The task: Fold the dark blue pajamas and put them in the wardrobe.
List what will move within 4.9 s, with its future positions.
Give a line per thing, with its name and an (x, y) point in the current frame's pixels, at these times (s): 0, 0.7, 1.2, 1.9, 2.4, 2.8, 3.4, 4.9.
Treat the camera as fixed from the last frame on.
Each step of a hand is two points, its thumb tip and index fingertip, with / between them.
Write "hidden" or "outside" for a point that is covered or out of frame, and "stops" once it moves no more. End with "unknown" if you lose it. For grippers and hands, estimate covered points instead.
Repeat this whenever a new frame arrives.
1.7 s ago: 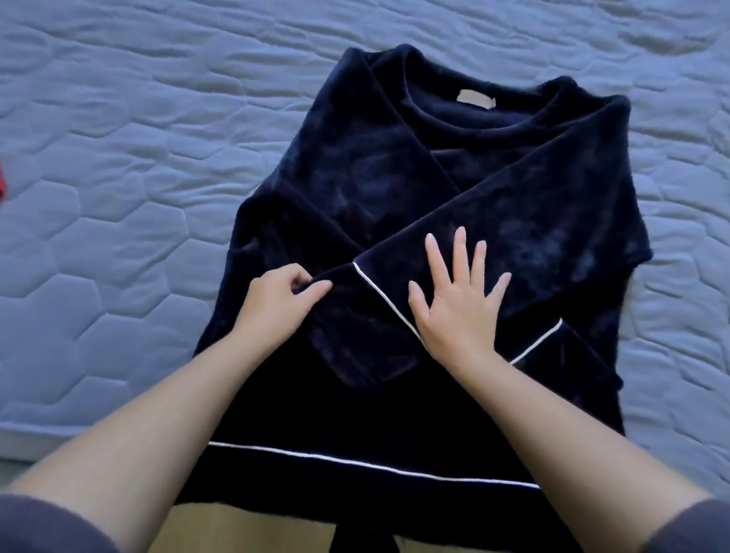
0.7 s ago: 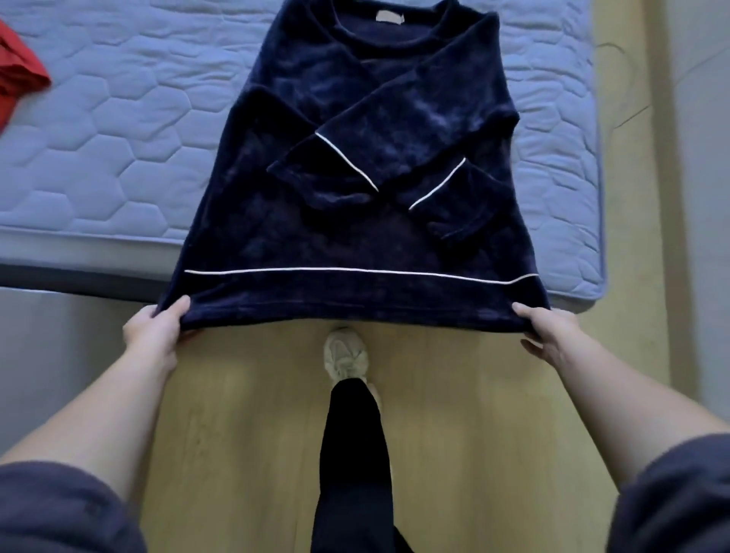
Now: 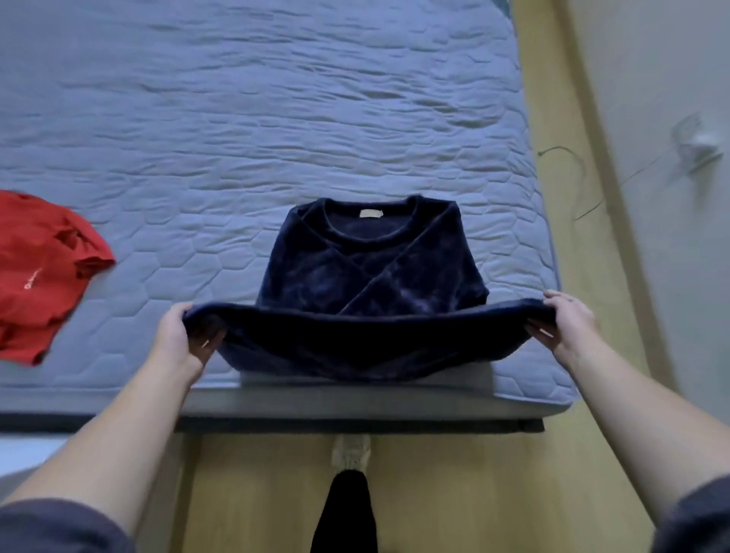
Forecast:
dark blue pajama top: (371, 302) (357, 254) (354, 256) (385, 308) (387, 316) (393, 311) (395, 304) (378, 315)
left hand: (196, 308)/(201, 309) (361, 298)/(353, 252) (327, 299)/(351, 267) (367, 307)/(365, 297) (360, 258)/(360, 248) (342, 251)/(334, 247) (382, 270)/(379, 241) (327, 344)/(311, 323)
right hand: (543, 304)/(543, 290) (396, 310)/(396, 262) (445, 269)/(477, 260) (482, 301)/(494, 302) (463, 259)/(466, 256) (496, 247)/(503, 248) (451, 267)/(459, 238) (475, 362)/(480, 344)

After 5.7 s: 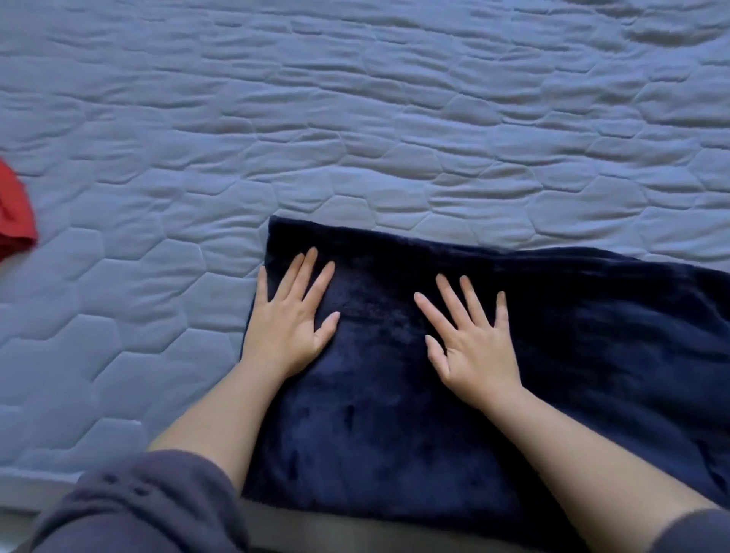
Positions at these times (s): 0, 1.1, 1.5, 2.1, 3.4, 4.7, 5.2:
dark blue pajama top: (502, 382) (416, 387) (440, 384) (493, 299) (472, 331) (456, 305) (453, 324)
left hand: (334, 315)/(327, 269) (226, 446)/(235, 483) (415, 481)/(423, 480) (322, 312)/(373, 316) (315, 512)/(391, 477) (419, 440)/(398, 381) (415, 235)/(408, 185)
right hand: (429, 341)/(421, 303) (342, 250)/(375, 236) (437, 282)/(454, 264) (527, 101)/(520, 113) (708, 530)/(601, 452) (496, 442)/(506, 386) (442, 240)/(447, 197)

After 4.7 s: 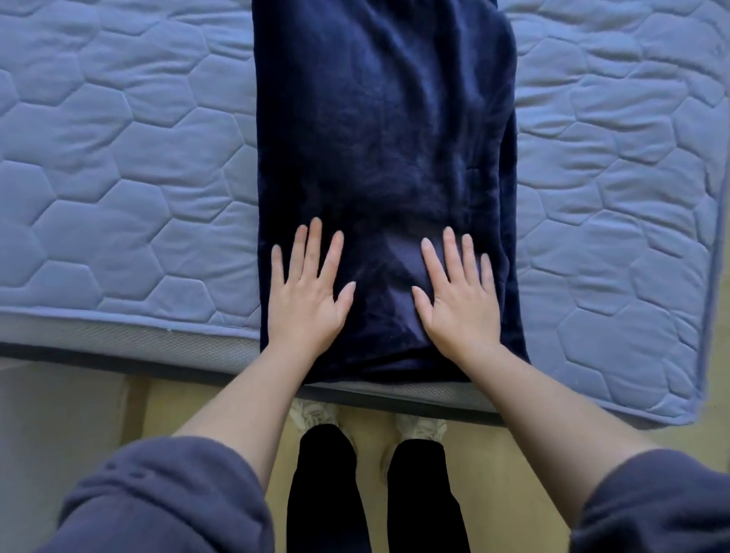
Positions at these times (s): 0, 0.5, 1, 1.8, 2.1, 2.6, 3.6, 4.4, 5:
dark blue pajama top: (386, 160) (383, 180) (385, 173) (385, 207) (385, 213) (389, 246) (384, 109) (388, 142) (389, 137)
left hand: (349, 285)/(333, 237) (350, 87)/(344, 30) (310, 171)/(308, 117) (240, 379)/(218, 320) (258, 323)/(312, 310) (268, 400)/(307, 368) (283, 28)/outside (356, 135)/(356, 76) (378, 85)/(369, 20)
right hand: (416, 288)/(430, 243) (377, 95)/(385, 47) (446, 211)/(440, 178) (560, 394)/(558, 324) (501, 328)/(452, 319) (555, 378)/(465, 365) (475, 81)/(513, 15) (387, 119)/(388, 74) (411, 90)/(422, 28)

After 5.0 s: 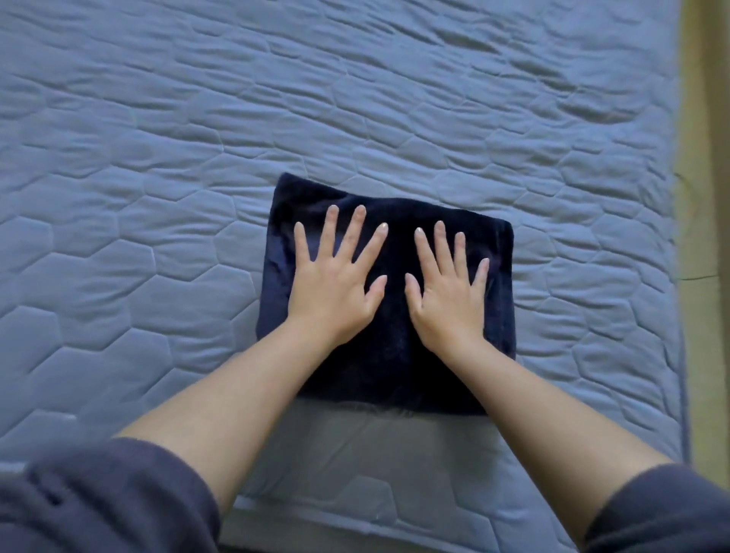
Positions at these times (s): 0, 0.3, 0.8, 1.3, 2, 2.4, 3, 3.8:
dark blue pajama top: (388, 302) (384, 302) (385, 310) (409, 524) hidden hidden hidden hidden
left hand: (382, 277)/(378, 225) (368, 277)/(359, 230) (314, 321)/(310, 329) (24, 508)/outside unknown
right hand: (410, 275)/(421, 230) (394, 285)/(399, 246) (470, 365)/(471, 365) outside unknown

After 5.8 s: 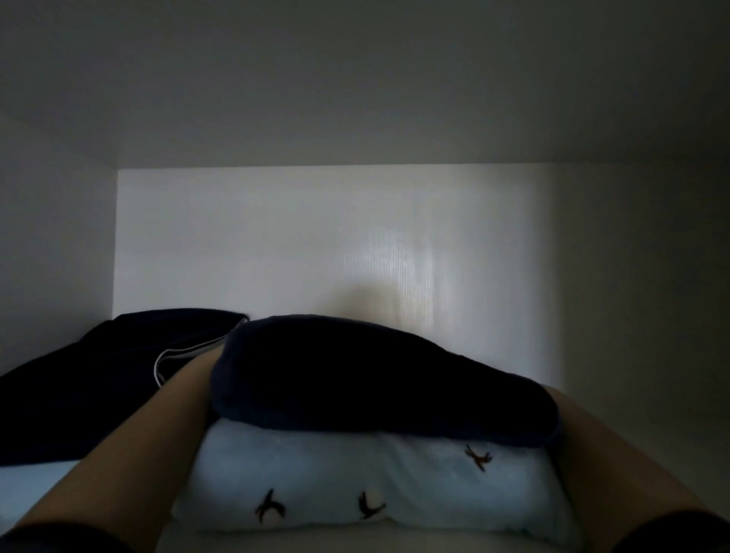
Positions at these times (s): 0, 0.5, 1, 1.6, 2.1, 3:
dark blue pajama top: hidden hidden (375, 373) (369, 376) (359, 362) (355, 254)

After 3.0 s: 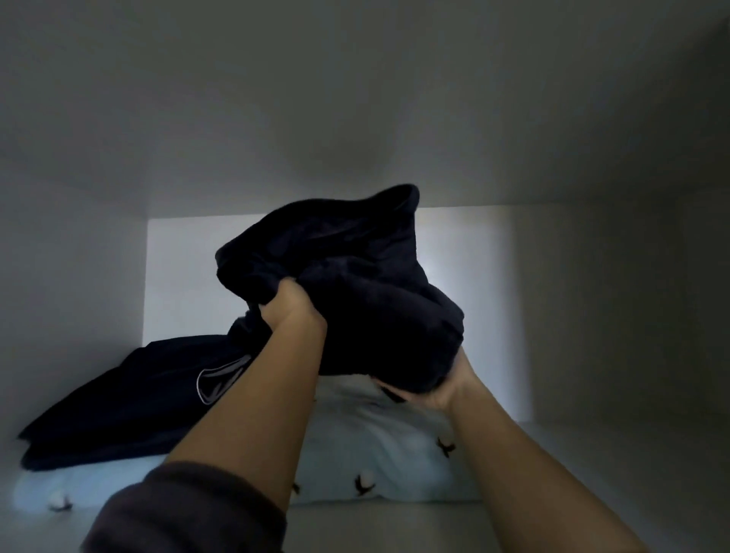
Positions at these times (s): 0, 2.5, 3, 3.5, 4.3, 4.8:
dark blue pajama top: (348, 291) (376, 382) (375, 395) (368, 408) (329, 397) hidden
left hand: (298, 280)/(276, 285) (406, 395)/(394, 339) (382, 354)/(368, 365) (332, 370)/(308, 367) (335, 485)/(349, 424) unknown

